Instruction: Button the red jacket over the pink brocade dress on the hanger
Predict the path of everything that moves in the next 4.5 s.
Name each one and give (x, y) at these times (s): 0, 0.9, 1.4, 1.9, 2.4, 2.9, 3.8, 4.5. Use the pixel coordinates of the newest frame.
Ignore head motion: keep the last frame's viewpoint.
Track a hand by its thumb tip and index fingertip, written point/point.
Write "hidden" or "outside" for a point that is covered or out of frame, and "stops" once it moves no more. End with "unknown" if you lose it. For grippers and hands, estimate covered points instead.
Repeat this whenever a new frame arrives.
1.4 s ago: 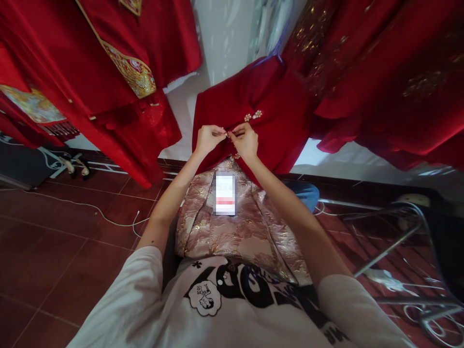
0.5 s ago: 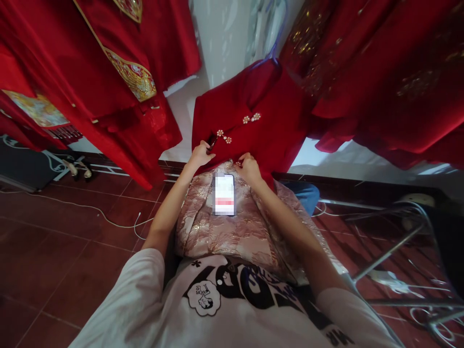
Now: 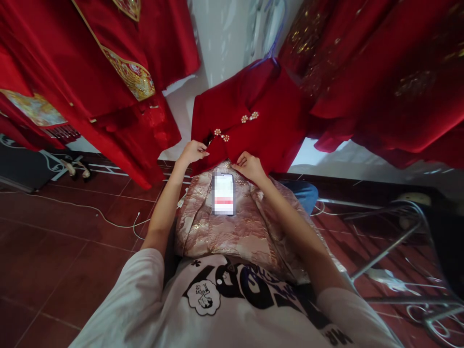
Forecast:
left hand: (208, 156)/(206, 152) (212, 159)/(214, 156) (211, 157)/(214, 156) (215, 160)/(216, 155) (218, 158)/(217, 159) (224, 141)/(225, 139) (226, 130)/(225, 128) (222, 133)/(220, 126)
right hand: (232, 166)/(238, 164) (216, 157)/(218, 156) (218, 156)/(219, 156) (226, 157)/(225, 155) (229, 157)/(227, 158) (229, 155)/(230, 155) (226, 158)/(232, 158) (227, 159)/(232, 159)

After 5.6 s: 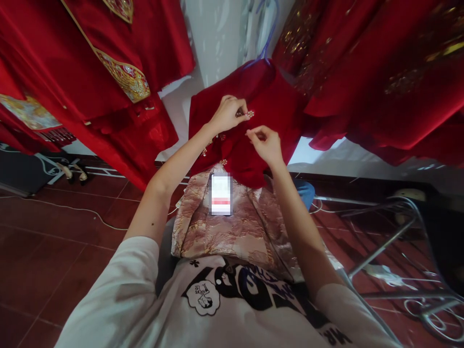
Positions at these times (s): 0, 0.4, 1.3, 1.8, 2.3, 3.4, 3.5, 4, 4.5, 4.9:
red jacket with flower buttons: (245, 124) (244, 126) (247, 101) (250, 105) (199, 148) stops
pink brocade dress: (239, 213) (239, 213) (244, 191) stops
purple hanger: (264, 58) (264, 58) (263, 80) stops
left hand: (234, 93)/(237, 89) (238, 107)/(245, 102) (231, 93)/(227, 96) (203, 89)/(202, 100) (218, 75)/(218, 88) (230, 115)/(228, 128) (242, 120)/(240, 123) (239, 133)/(242, 137) (239, 133)/(243, 136) (245, 117)/(247, 120)
right hand: (242, 128)/(246, 136) (241, 89)/(241, 81) (295, 93)/(309, 94) (294, 95)/(309, 105) (319, 97)/(309, 94) (296, 129)/(297, 132) (292, 124)/(295, 127) (332, 117)/(334, 120) (334, 108)/(330, 109) (315, 79)/(313, 85)

